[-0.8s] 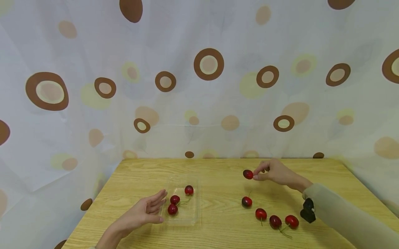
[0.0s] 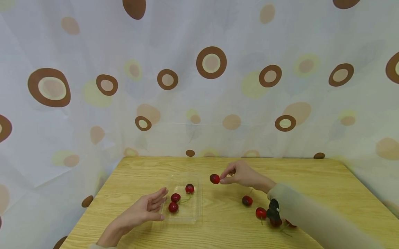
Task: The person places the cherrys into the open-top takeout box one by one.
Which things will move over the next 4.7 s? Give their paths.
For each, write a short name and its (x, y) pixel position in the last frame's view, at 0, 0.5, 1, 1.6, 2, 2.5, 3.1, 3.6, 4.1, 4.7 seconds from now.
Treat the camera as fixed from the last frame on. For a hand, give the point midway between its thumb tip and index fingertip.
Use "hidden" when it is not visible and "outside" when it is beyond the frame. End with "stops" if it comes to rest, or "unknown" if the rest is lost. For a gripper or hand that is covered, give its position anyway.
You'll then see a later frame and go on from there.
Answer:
red and dark cherry: (215, 178) (193, 183) (182, 186) (182, 192) (188, 197) stops
right hand: (224, 180) (203, 183) (192, 186) (192, 188) (206, 174) (239, 169) (255, 180) (254, 187) (256, 191) (257, 195)

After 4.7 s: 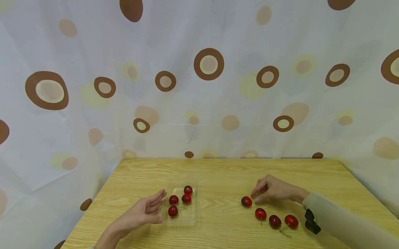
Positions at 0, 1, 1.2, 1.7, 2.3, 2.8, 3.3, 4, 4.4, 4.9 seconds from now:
red and dark cherry: (246, 201) (245, 201) (244, 197) (234, 190) (214, 187) (191, 189) (179, 188) (177, 185) (181, 189) (181, 189)
right hand: (256, 195) (253, 194) (252, 191) (244, 186) (226, 184) (204, 185) (192, 185) (188, 183) (194, 177) (220, 175)

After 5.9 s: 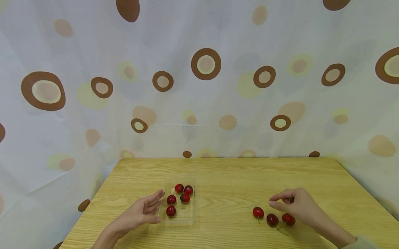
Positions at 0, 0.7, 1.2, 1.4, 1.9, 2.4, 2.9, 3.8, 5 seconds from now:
red and dark cherry: (289, 219) (288, 218) (290, 216) (290, 217) (290, 217) (286, 215) (286, 215) (285, 216) (278, 210)
right hand: (271, 200) (282, 221) (287, 221) (290, 221) (297, 220) (294, 214) (293, 210) (293, 210) (287, 205)

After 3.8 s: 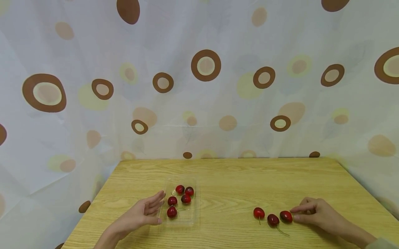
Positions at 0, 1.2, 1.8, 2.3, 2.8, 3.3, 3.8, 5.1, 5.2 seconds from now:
red and dark cherry: (286, 216) (279, 210) (247, 200) (222, 194) (197, 191) (180, 195) (177, 196) (180, 207) (180, 207)
right hand: (293, 210) (288, 205) (257, 197) (233, 190) (209, 187) (190, 192) (188, 193) (236, 195) (244, 196)

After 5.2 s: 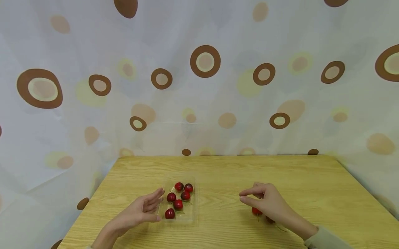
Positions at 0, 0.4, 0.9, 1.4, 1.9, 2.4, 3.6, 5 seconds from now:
dark red cherry: (270, 220) (270, 220) (270, 220) (270, 220) (270, 220) (272, 217) (271, 217) (214, 195)
right hand: (243, 193) (272, 200) (286, 215) (286, 223) (286, 226) (286, 226) (284, 220) (228, 195)

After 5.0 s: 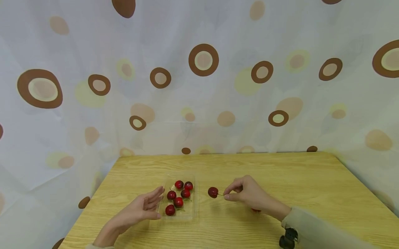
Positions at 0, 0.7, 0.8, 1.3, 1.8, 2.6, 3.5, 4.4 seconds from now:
dark red cherry: (213, 192) (181, 191) (179, 190) (175, 190) (178, 191) stops
right hand: (227, 193) (196, 192) (193, 191) (190, 190) (190, 189) (229, 195) (261, 215) (263, 207)

